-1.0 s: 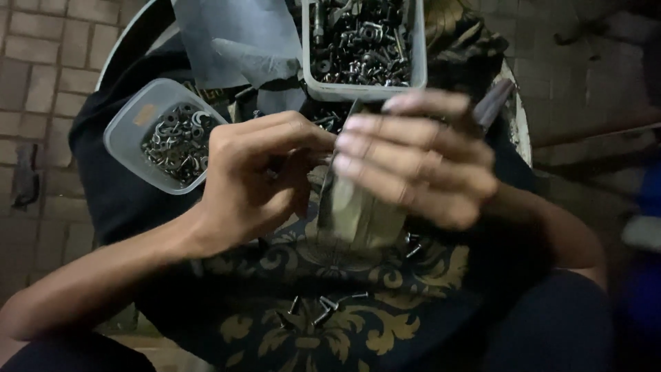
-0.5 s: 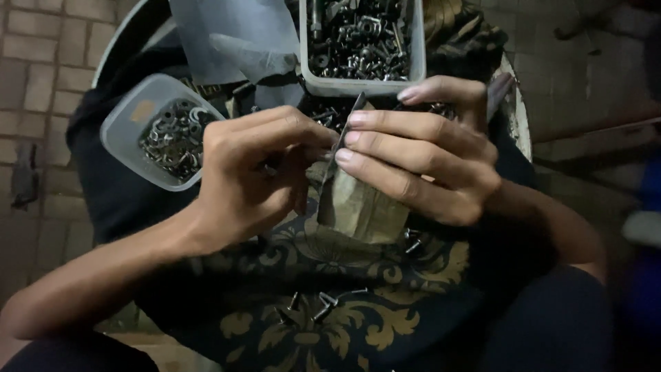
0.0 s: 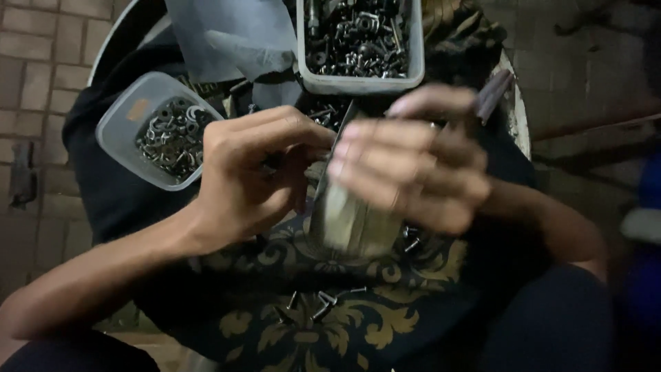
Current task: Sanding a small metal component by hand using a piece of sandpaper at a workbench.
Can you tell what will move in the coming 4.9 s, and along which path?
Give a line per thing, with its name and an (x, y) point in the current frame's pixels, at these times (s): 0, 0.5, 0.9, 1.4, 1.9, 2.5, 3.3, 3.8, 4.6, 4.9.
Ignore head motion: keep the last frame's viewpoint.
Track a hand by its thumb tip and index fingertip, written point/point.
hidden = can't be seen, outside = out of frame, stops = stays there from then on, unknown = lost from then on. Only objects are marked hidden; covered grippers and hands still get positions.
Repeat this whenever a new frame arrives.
folded piece of sandpaper: (356, 204) (353, 215) (359, 195) (336, 201) (348, 209) (400, 94) (414, 185) (429, 202) hidden hidden
small metal screw: (328, 151) (328, 146) (330, 148) (324, 139) (318, 130) hidden hidden hidden hidden hidden
left hand: (286, 162)/(328, 153) (293, 156)/(328, 149) (293, 159)/(332, 149) (276, 132)/(304, 129) (293, 133)/(315, 133) (264, 73)/(261, 84) (341, 153)/(344, 150) (371, 143)/(396, 128) (372, 157)/(411, 120) (366, 166)/(381, 138)
right hand: (337, 169)/(333, 171) (333, 177)/(326, 188) (339, 158)/(334, 155) (315, 162)/(319, 167) (333, 170)/(331, 171) (406, 95)/(376, 82) (438, 171)/(405, 165) (453, 187)/(421, 182) (455, 175)/(441, 167) (417, 204)/(412, 190)

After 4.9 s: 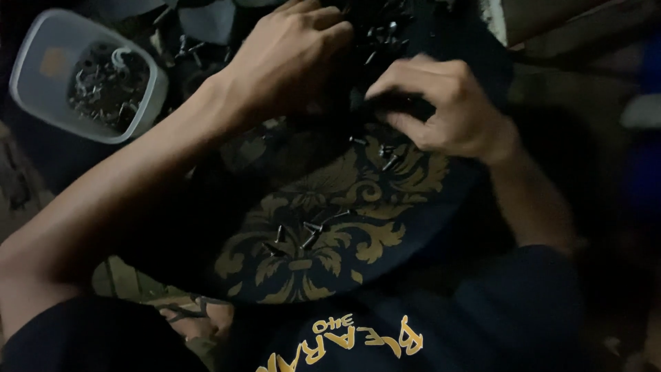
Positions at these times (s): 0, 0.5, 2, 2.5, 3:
left hand: (327, 87)/(333, 49) (275, 60)/(284, 51) (277, 123)/(304, 113) (263, 123)/(282, 122) (275, 103)/(274, 101)
right hand: (379, 115)/(369, 98) (305, 137)/(304, 134) (313, 74)/(322, 44) (318, 119)/(302, 79) (315, 112)/(291, 86)

